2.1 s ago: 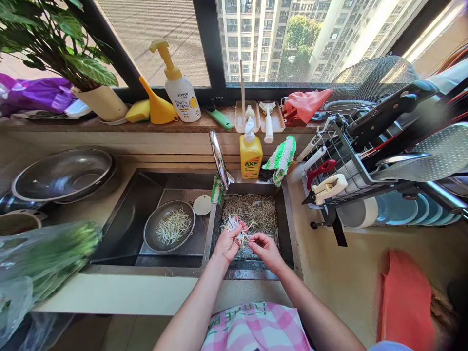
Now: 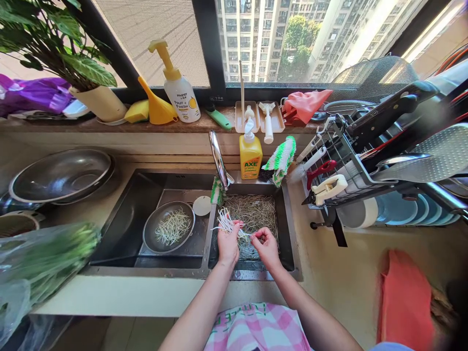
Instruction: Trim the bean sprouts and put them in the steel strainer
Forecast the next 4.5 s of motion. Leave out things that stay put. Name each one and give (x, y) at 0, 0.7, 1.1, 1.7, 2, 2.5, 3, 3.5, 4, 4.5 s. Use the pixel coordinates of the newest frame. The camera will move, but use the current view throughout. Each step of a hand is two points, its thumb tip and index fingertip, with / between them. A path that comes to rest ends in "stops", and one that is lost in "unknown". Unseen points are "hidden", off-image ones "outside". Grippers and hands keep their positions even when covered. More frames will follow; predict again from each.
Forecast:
left hand: (239, 223)/(229, 215) (239, 222)/(228, 214) (237, 222)/(228, 215) (246, 226)/(237, 216) (239, 222)/(230, 213) (243, 224)/(234, 216) (240, 222)/(234, 217) (242, 223)/(239, 218) (242, 223)/(241, 219) (243, 225)/(241, 222)
right hand: (252, 236)/(257, 237) (249, 240)/(248, 241) (250, 238)/(250, 240) (251, 235)/(251, 238) (252, 236)/(253, 237) (248, 238)/(249, 240) (249, 239)/(245, 237) (244, 236)/(245, 233) (248, 235)/(247, 239) (249, 237)/(249, 239)

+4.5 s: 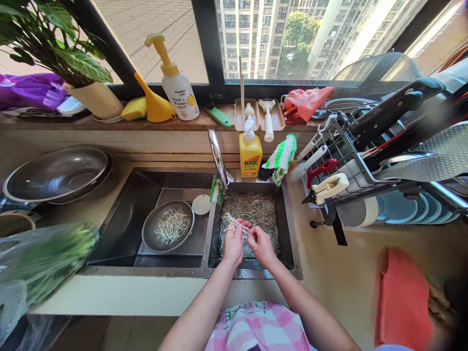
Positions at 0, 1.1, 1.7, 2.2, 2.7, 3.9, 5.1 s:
handful of bean sprouts: (232, 224) (233, 239) (154, 220) hidden hidden hidden hidden
left hand: (243, 224)/(241, 221) (238, 240)/(242, 239) (155, 220)/(161, 216) (167, 222)/(162, 220) (182, 252)/(185, 248) (223, 245)/(225, 240) (244, 226)/(244, 222)
right hand: (249, 236)/(249, 238) (237, 241)/(234, 241) (248, 247)/(250, 248) (243, 238)/(245, 238) (232, 242)/(234, 240) (240, 233)/(241, 237) (246, 243)/(242, 238)

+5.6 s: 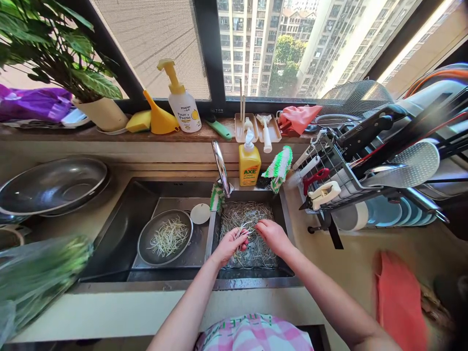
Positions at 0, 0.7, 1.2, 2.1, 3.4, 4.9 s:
handful of bean sprouts: (243, 231) (243, 242) (246, 237) (247, 236) (251, 245) (244, 252)
left hand: (247, 236)/(248, 234) (253, 242)/(250, 242) (253, 240)/(253, 239) (252, 240)/(250, 239) (254, 248)/(254, 254) (248, 232)/(251, 245)
right hand: (258, 230)/(255, 232) (247, 238)/(245, 239) (261, 220)/(258, 219) (254, 229)/(252, 227) (257, 239)/(254, 240) (255, 237)/(251, 236)

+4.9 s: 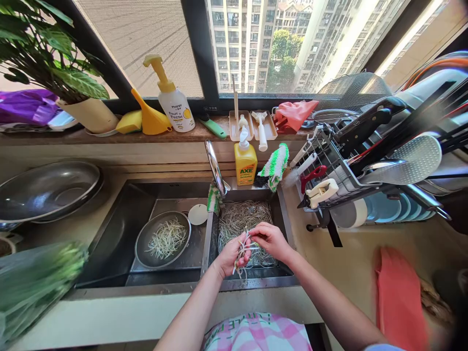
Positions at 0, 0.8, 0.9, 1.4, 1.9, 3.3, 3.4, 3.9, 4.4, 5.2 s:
handful of bean sprouts: (242, 253) (236, 249) (236, 244) (236, 238) (237, 236) (231, 235) (231, 235) (237, 235) (240, 240) (238, 237)
left hand: (245, 233)/(249, 246) (238, 231)/(241, 242) (236, 229)/(242, 237) (230, 224)/(241, 221) (239, 232)/(237, 219) (228, 226)/(225, 219) (229, 226)/(227, 219) (240, 229)/(236, 221) (246, 232)/(244, 225) (242, 230)/(241, 224)
right hand: (253, 238)/(249, 237) (267, 225)/(270, 225) (265, 230)/(265, 228) (251, 246)/(250, 246) (250, 247)/(249, 246) (245, 245)/(248, 248) (246, 243)/(249, 246) (247, 238)/(248, 242) (254, 245)/(252, 244) (251, 238)/(251, 243)

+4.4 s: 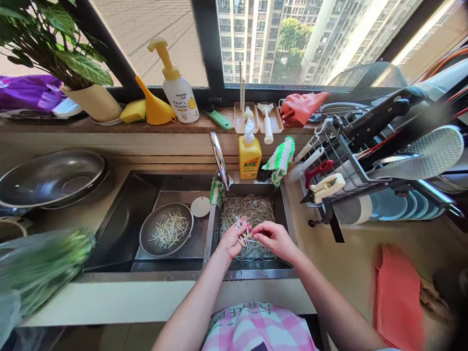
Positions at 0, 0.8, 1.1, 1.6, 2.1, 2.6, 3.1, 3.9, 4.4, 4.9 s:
handful of bean sprouts: (243, 232) (241, 229) (234, 224) (235, 228) (243, 239) (238, 232) (239, 229) (239, 226) (245, 226) (244, 226)
left hand: (248, 225)/(246, 218) (245, 223)/(243, 216) (237, 220)/(236, 213) (237, 222)/(238, 212) (245, 228)/(250, 225) (241, 224)/(240, 219) (238, 222)/(239, 216) (234, 220)/(242, 214) (240, 223)/(249, 216) (252, 231)/(247, 217)
right hand: (256, 237)/(254, 236) (253, 230)/(253, 235) (258, 242)/(260, 243) (254, 258)/(254, 259) (260, 240)/(261, 243) (255, 235)/(253, 235) (256, 231)/(256, 234) (258, 233)/(258, 234) (248, 239)/(246, 240) (252, 234)/(255, 238)

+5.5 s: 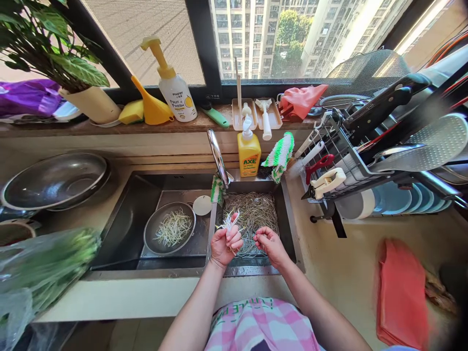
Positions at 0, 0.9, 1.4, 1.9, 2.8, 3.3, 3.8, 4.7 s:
handful of bean sprouts: hidden hidden hidden hidden (245, 233) (246, 243) (246, 238) (244, 233)
right hand: (256, 235)/(258, 234) (255, 231)/(254, 230) (239, 238)/(244, 237) (238, 243)/(239, 243) (245, 246)/(242, 237) (261, 224)/(253, 217) (260, 222)/(254, 222) (254, 228)/(253, 227)

